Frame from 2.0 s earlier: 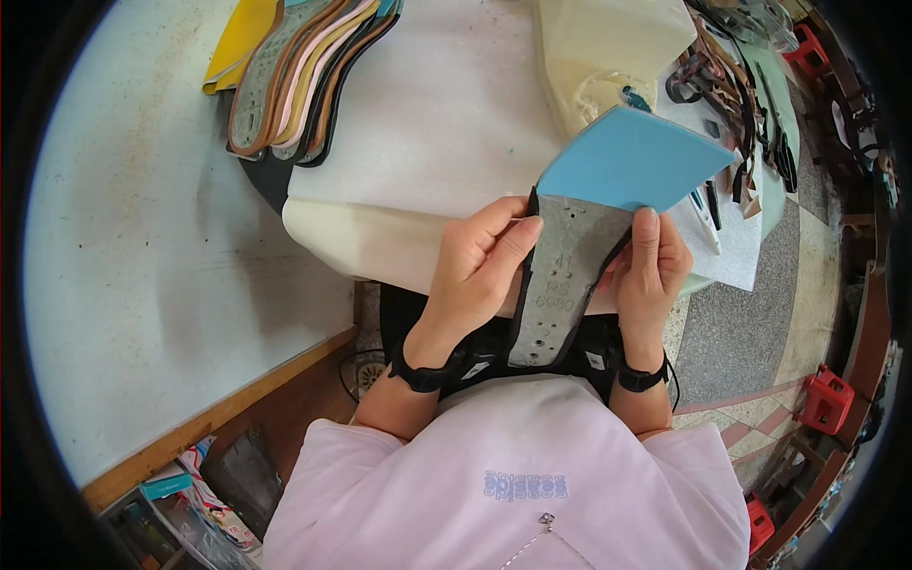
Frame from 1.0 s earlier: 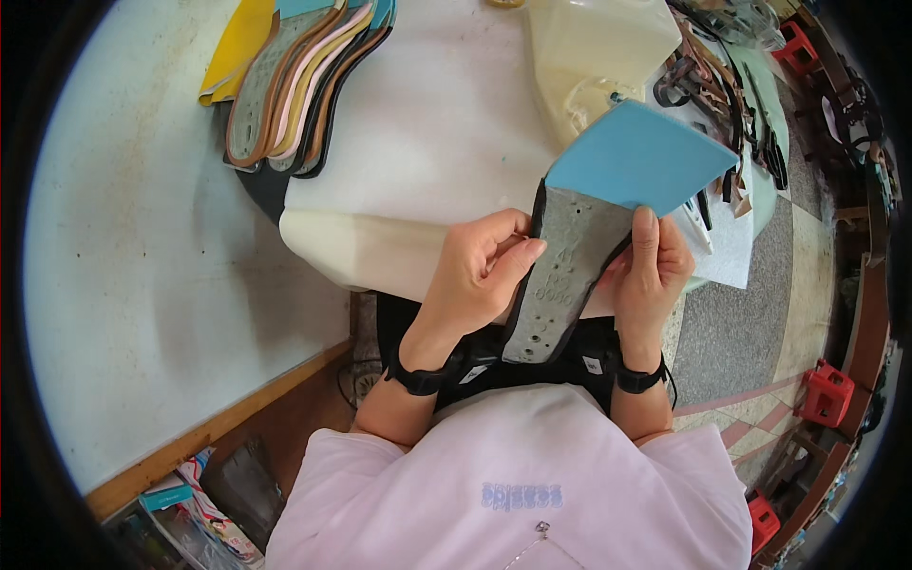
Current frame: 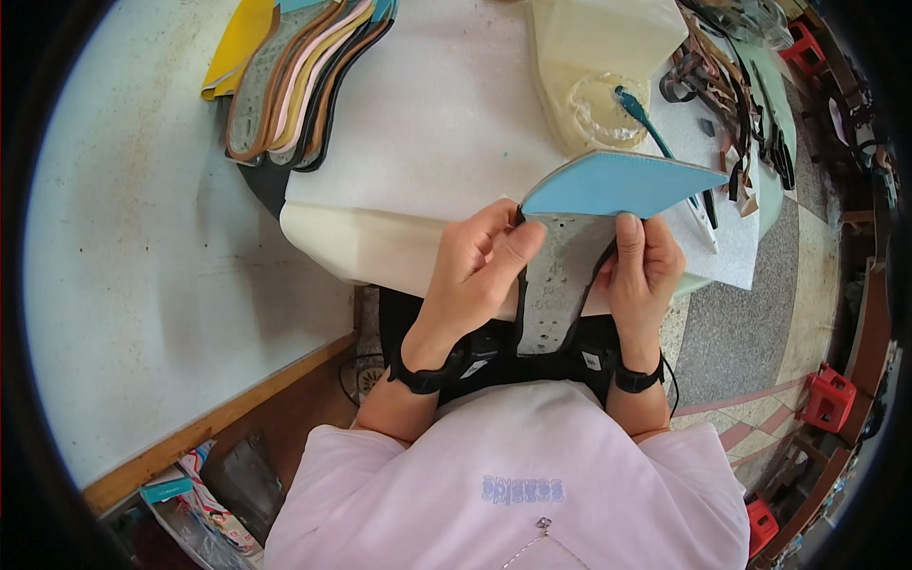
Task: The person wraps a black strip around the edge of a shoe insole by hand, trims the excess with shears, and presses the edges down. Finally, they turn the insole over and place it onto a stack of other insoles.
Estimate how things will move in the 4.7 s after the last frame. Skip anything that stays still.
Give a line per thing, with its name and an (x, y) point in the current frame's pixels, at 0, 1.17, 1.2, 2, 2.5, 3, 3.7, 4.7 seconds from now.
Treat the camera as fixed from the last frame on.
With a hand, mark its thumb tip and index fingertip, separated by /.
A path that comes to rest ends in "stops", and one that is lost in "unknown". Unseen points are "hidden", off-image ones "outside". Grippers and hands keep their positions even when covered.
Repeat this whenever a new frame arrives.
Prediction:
grey and blue insole with black edging: (570, 242) (559, 198) (560, 199) (552, 201) (558, 196) (559, 198) (567, 198) (626, 182)
left hand: (537, 228)/(530, 246) (518, 216)/(513, 242) (517, 215)/(511, 243) (513, 223)/(520, 226) (505, 226)/(519, 210) (527, 246)/(523, 205) (525, 238)/(531, 214) (553, 261)/(556, 252)
right hand: (622, 213)/(607, 209) (617, 217)/(594, 239) (613, 218)/(592, 242) (566, 269)/(561, 240) (572, 254)/(578, 261) (582, 242)/(582, 253) (583, 234)/(591, 267) (639, 218)/(621, 236)

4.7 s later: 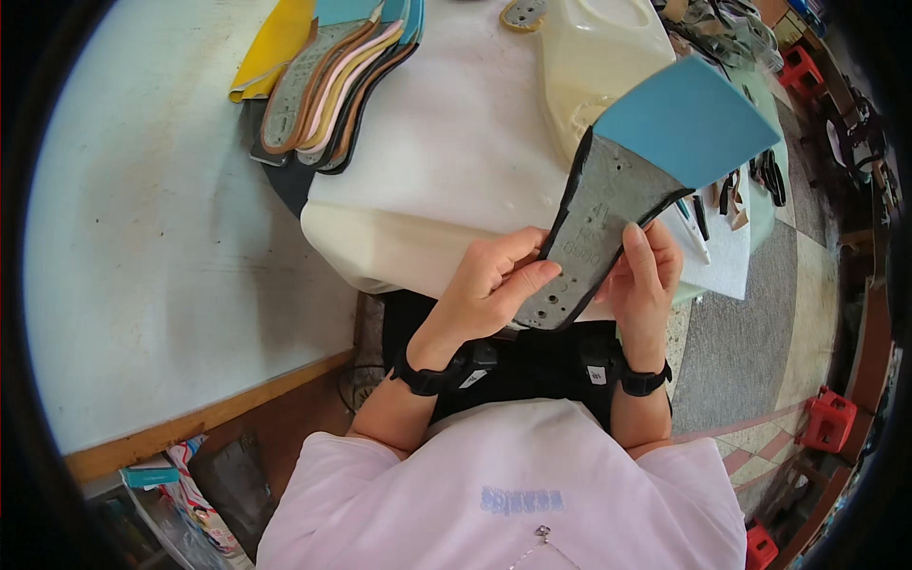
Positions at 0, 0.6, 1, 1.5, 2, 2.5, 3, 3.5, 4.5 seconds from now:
grey and blue insole with black edging: (621, 192) (612, 193) (643, 186) (695, 262) (579, 367) (573, 373) (572, 369) (572, 368) (567, 358)
left hand: (555, 264)/(558, 258) (546, 242)/(525, 269) (556, 256)/(553, 257) (569, 314)/(573, 272) (480, 303)/(501, 292) (563, 351)/(555, 337) (578, 359)/(576, 347) (583, 366)/(574, 353) (563, 348)/(566, 332)
right hand: (633, 225)/(617, 243) (622, 223)/(606, 231) (641, 232)/(627, 214) (653, 289)/(660, 259) (670, 340)/(661, 334) (591, 359)/(595, 352) (581, 356)/(587, 342) (585, 348)/(589, 340) (591, 338)/(588, 327)

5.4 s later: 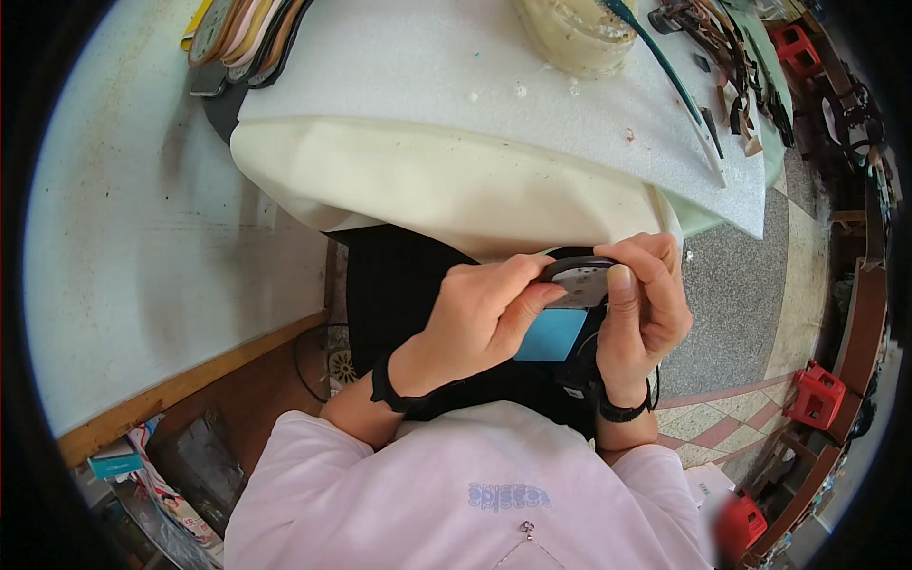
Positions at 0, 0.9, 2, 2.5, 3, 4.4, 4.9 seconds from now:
grey and blue insole with black edging: (569, 299) (560, 306) (535, 310) (528, 207) (496, 140) (495, 158) (498, 160)
left hand: (554, 282)/(549, 266) (541, 288)/(559, 261) (492, 280)/(501, 257) (342, 102)/(374, 87) (318, 65)/(337, 57) (325, 70)/(346, 65) (326, 70)/(349, 61)
right hand: (604, 267)/(601, 251) (582, 272)/(583, 270) (563, 309)/(566, 278) (717, 309)/(705, 284) (606, 251)/(606, 242) (615, 224)/(614, 218) (612, 221)/(611, 216)

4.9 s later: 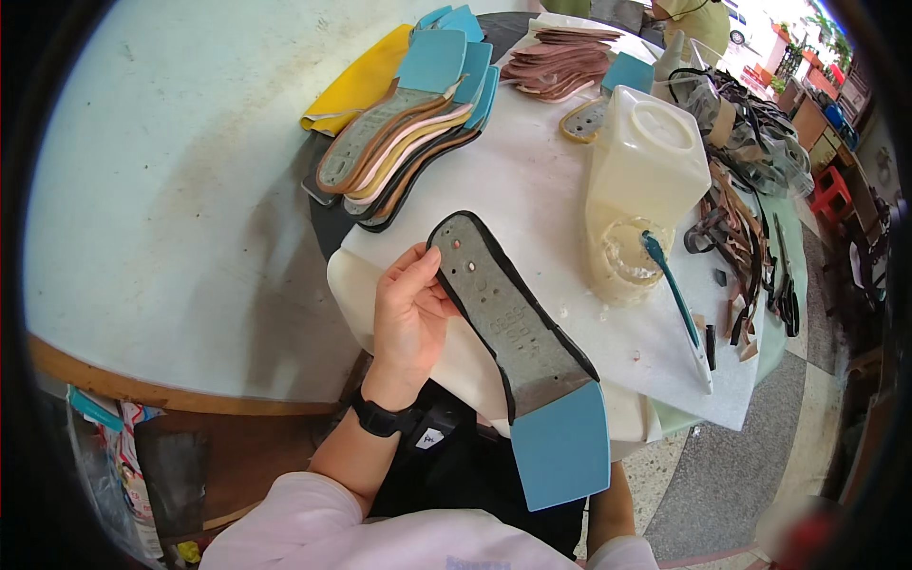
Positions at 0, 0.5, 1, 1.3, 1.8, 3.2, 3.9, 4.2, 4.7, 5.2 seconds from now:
grey and blue insole with black edging: (533, 359) (534, 355) (544, 354) (554, 335) (668, 400) (673, 352) (682, 349) (673, 349) (609, 373) (589, 414)
left hand: (428, 248)/(446, 246) (429, 246)/(448, 245) (433, 249)/(448, 253) (427, 246)/(448, 249) (495, 329)/(527, 328) (555, 401)/(557, 400) (567, 410)/(568, 409) (564, 411)/(563, 409) (572, 369)/(576, 364) (573, 377)/(576, 372)
right hand: (625, 396)/(625, 391) (623, 390)/(622, 385) (626, 392)/(624, 389) (648, 426)/(645, 425) (646, 453)/(626, 414) (705, 383)/(669, 364) (617, 413)/(610, 423) (626, 400)/(617, 426) (601, 398)/(589, 421) (633, 399)/(618, 417)

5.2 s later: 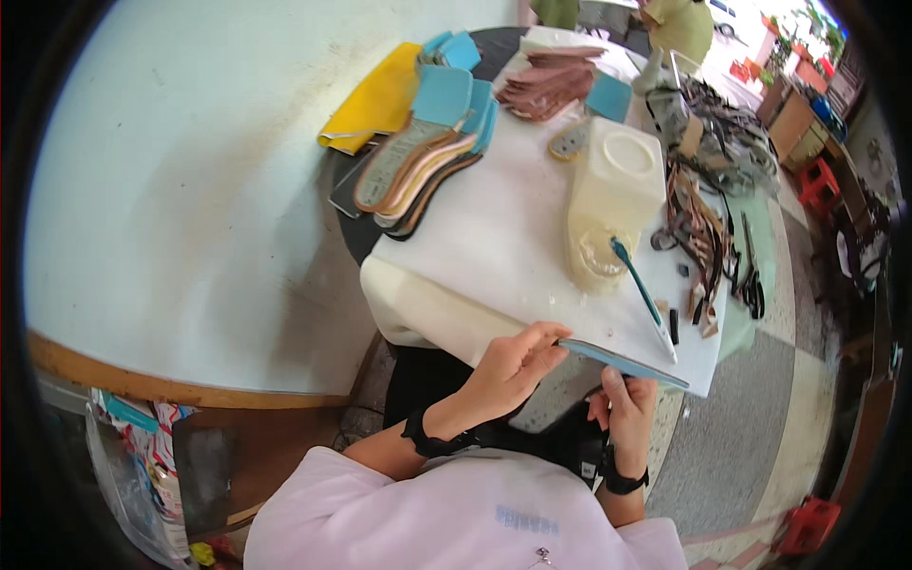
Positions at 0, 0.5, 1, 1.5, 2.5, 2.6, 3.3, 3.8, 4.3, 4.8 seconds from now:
grey and blue insole with black edging: (573, 378) (556, 397) (507, 405) (523, 418) (537, 389) (534, 391) (600, 341) (446, 173) (413, 129) (418, 133)
left hand: (558, 348)/(560, 345) (535, 370)/(537, 366) (483, 373)/(486, 367) (503, 385)/(516, 378) (503, 383)/(509, 386) (503, 384)/(508, 391) (500, 412)/(518, 396) (384, 277)/(408, 269) (354, 178)/(369, 189) (360, 194)/(340, 167)
right hand: (606, 365)/(597, 380) (583, 385)/(576, 390) (525, 386)/(521, 399) (552, 399)/(544, 409) (566, 382)/(560, 393) (564, 383)/(559, 407) (643, 337)/(621, 366) (622, 311)/(604, 317) (608, 315)/(598, 321) (608, 317)/(599, 323)

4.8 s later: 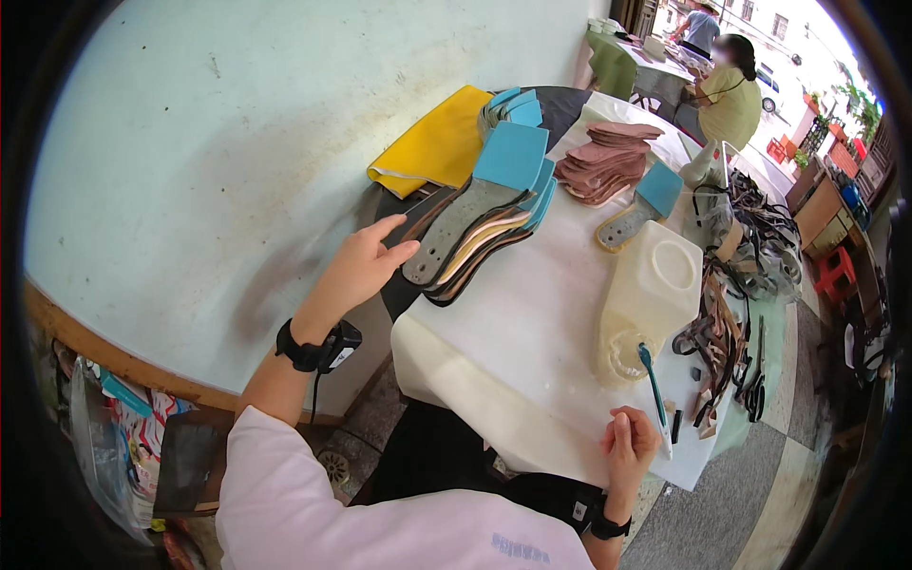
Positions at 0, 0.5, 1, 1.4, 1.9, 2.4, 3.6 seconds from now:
left hand: (414, 253)/(397, 217) (452, 280)/(439, 201) (464, 287)/(451, 203) (453, 182)/(453, 167) (487, 153)/(479, 167) (495, 155)/(490, 167) (474, 151)/(473, 147)
right hand: (621, 413)/(611, 416) (618, 417)/(610, 420) (618, 424)/(611, 429) (620, 428)/(614, 427) (626, 432)/(623, 431) (630, 428)/(629, 426) (642, 420)/(635, 426)

